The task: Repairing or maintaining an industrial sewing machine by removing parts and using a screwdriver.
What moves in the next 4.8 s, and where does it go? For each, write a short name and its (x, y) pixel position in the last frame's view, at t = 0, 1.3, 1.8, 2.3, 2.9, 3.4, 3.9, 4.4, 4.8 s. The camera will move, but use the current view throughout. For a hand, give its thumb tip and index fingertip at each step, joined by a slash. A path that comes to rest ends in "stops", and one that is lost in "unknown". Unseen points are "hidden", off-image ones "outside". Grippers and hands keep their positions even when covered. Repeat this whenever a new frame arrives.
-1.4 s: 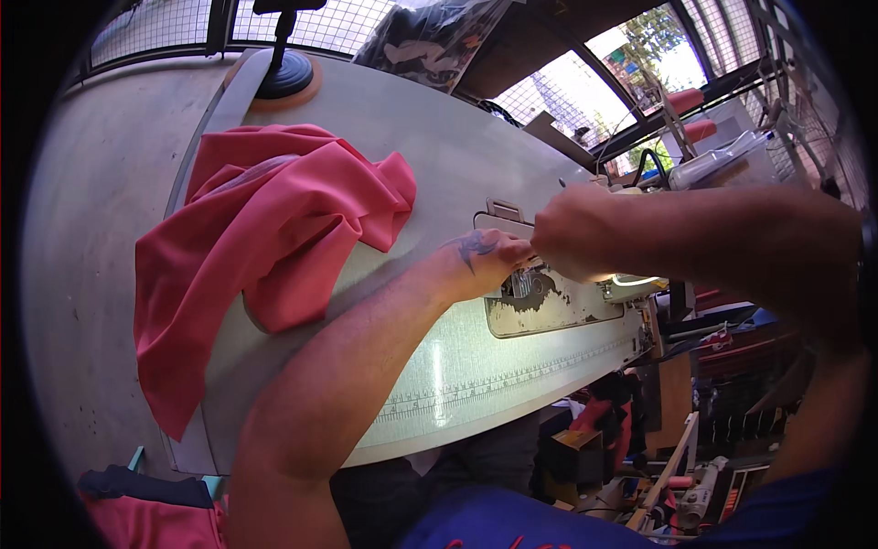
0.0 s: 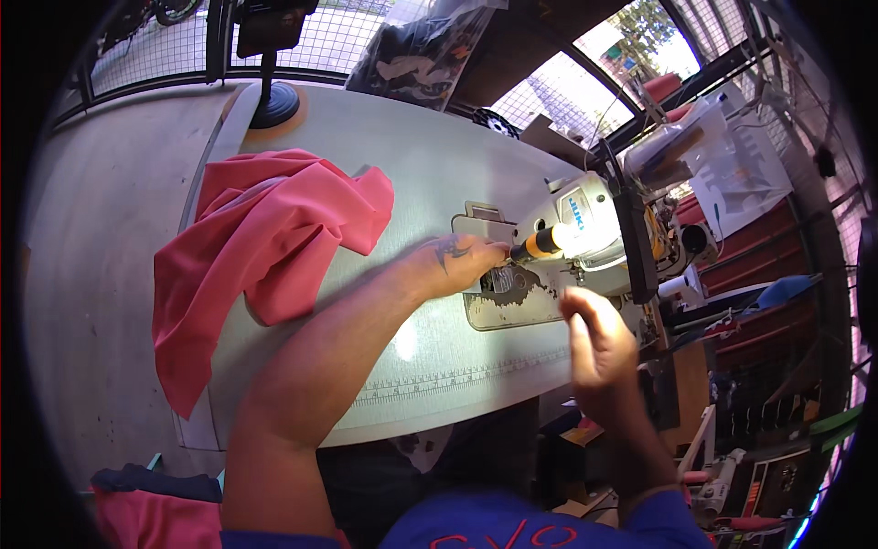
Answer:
yellow and black screwdriver: (536, 246) hidden hidden hidden hidden hidden hidden (508, 304) (548, 348)
left hand: (490, 260)/(499, 262) (532, 270)/(544, 248) (537, 215)/(530, 225) (539, 189)/(533, 226) (530, 191)/(530, 224) (540, 195)/(532, 221) (500, 233)/(506, 211) (512, 320)/(506, 284) (618, 384)/(616, 352)
right hand: (570, 329)/(567, 305) (578, 339)/(588, 319) (574, 330)/(570, 322) (565, 328)/(560, 321) (598, 311)/(595, 301) (575, 311)/(571, 301) (562, 305)/(558, 298) (572, 337)/(572, 325) (611, 366)/(593, 343)

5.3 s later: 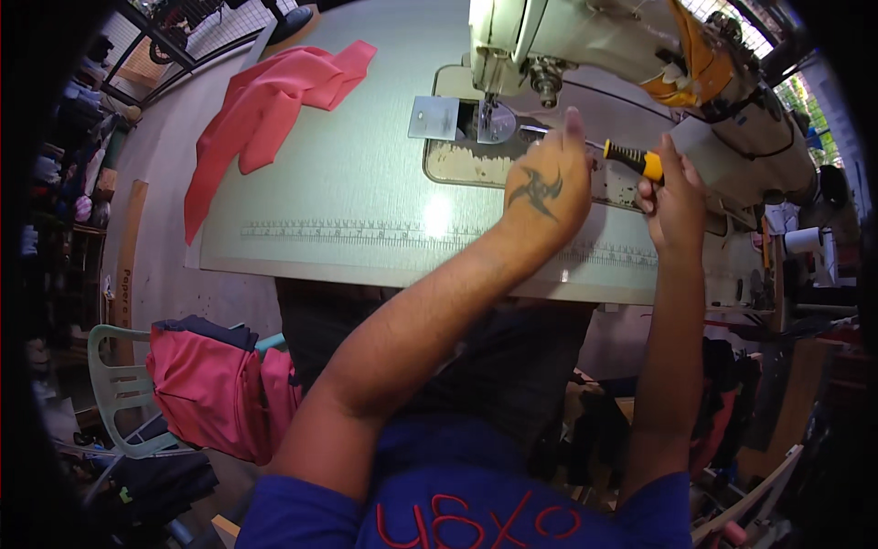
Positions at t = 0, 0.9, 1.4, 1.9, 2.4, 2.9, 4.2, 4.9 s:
yellow and black screwdriver: (620, 155) (604, 104) (601, 107) (605, 101) (599, 105) (598, 100) (606, 103) (605, 102)
left hand: (582, 164)/(574, 129) (565, 127)/(561, 112) (565, 129)/(559, 112) unknown
right hand: (671, 141)/(657, 152) (646, 90)/(641, 94) stops

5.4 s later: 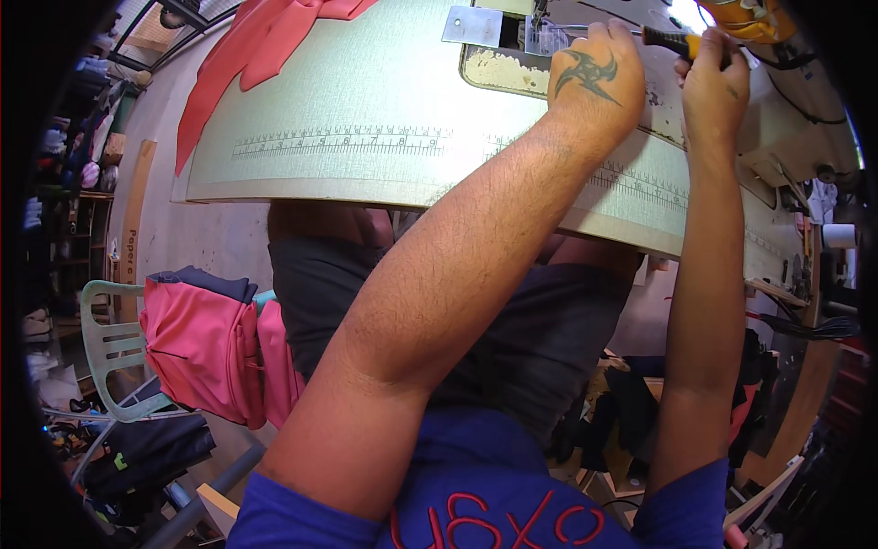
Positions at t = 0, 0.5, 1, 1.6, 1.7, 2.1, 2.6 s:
yellow and black screwdriver: (658, 38) (653, 40) (654, 39) (691, 65) (721, 95) (596, 240) outside
left hand: (620, 70)/(606, 38) (619, 71)/(606, 41) (620, 70)/(607, 40) (645, 81)/(646, 55) (667, 101)/(670, 85) (504, 216)/(528, 192) outside
right hand: (708, 29)/(701, 31) (697, 27)/(694, 35) (704, 28)/(699, 34) (749, 69)/(735, 69) (780, 117)/(763, 108) (705, 375)/(788, 252) unknown

